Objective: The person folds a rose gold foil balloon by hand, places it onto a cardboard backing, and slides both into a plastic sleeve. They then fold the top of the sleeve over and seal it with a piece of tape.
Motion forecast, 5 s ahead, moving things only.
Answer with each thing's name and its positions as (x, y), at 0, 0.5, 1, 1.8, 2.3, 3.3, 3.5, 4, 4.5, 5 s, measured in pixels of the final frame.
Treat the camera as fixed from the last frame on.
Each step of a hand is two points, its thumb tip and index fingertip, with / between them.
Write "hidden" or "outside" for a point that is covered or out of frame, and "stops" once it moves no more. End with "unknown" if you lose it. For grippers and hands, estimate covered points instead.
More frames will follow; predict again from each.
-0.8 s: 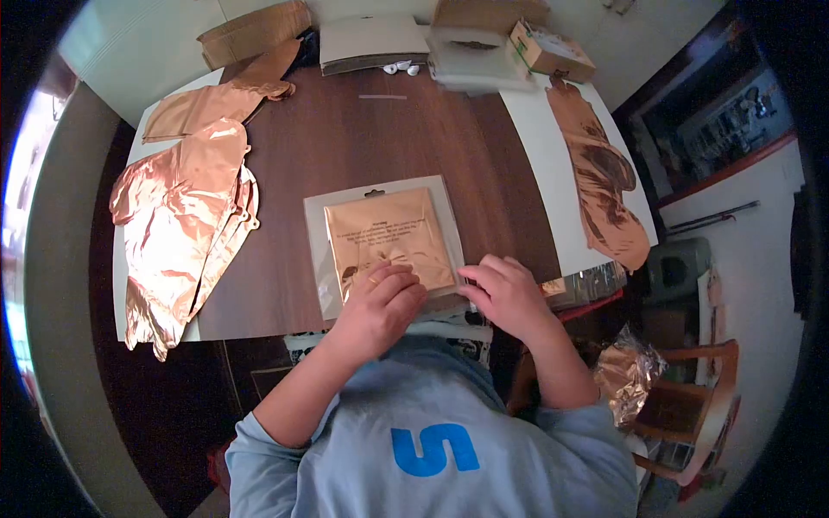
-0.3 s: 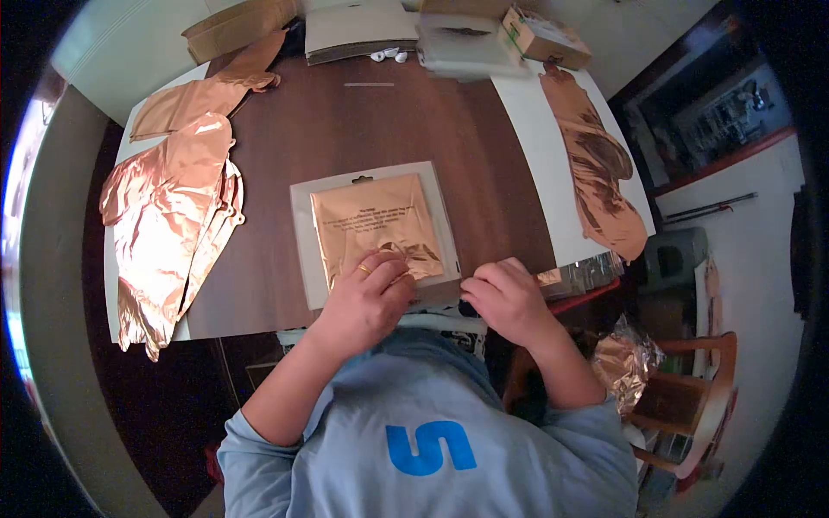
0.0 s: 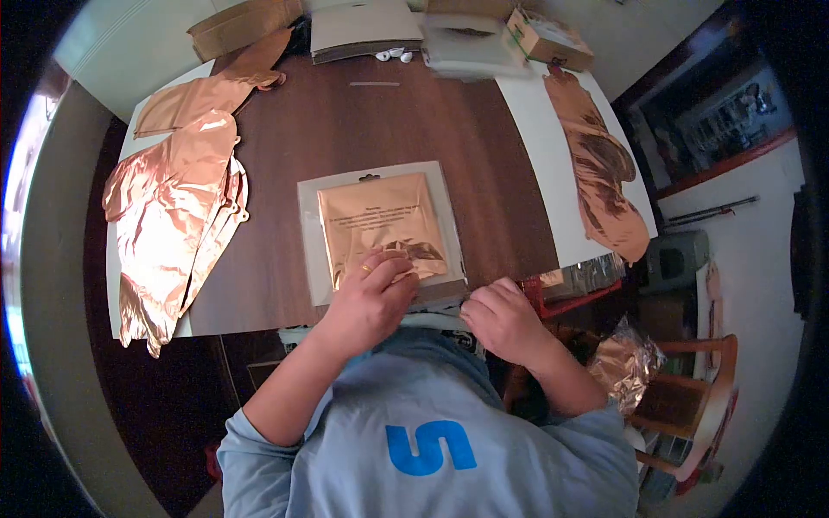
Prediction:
folded rose gold balloon in plastic sleeve with cardboard backing: (380, 234) (378, 233) (380, 234) (375, 233) (375, 233) (389, 253) (390, 247) (392, 265) (521, 359) hidden
left hand: (409, 295)/(415, 278) (412, 291)/(416, 276) (421, 317)/(421, 284) (283, 406)/(283, 411) (281, 409)/(273, 411) (344, 330)/(333, 322) (332, 308)/(314, 281) (359, 330)/(371, 300) (438, 390)/(468, 380) (396, 359)/(415, 343)
right hand: (467, 320)/(470, 315) (469, 305)/(468, 296) (454, 327)/(465, 319) (434, 311)/(443, 303) (455, 307)/(464, 298) (455, 302)/(457, 285) (449, 281)/(470, 236) (478, 308)/(494, 277) (566, 364)/(558, 357) (591, 280)/(594, 278)

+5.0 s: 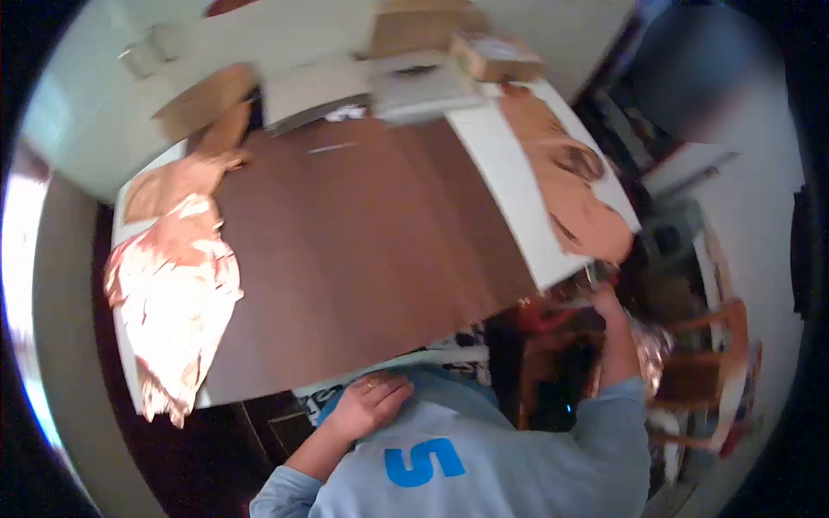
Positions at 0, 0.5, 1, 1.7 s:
unfolded rose gold foil balloon: (166, 295) (159, 293) (187, 286) (219, 235)
left hand: (398, 402)/(412, 385) (186, 355)/(171, 346) (194, 311)/(198, 327) (225, 287)/(206, 271)
right hand: (582, 285)/(585, 282) (516, 341)/(521, 336) (267, 272)/(280, 291) (211, 179)/(210, 186)

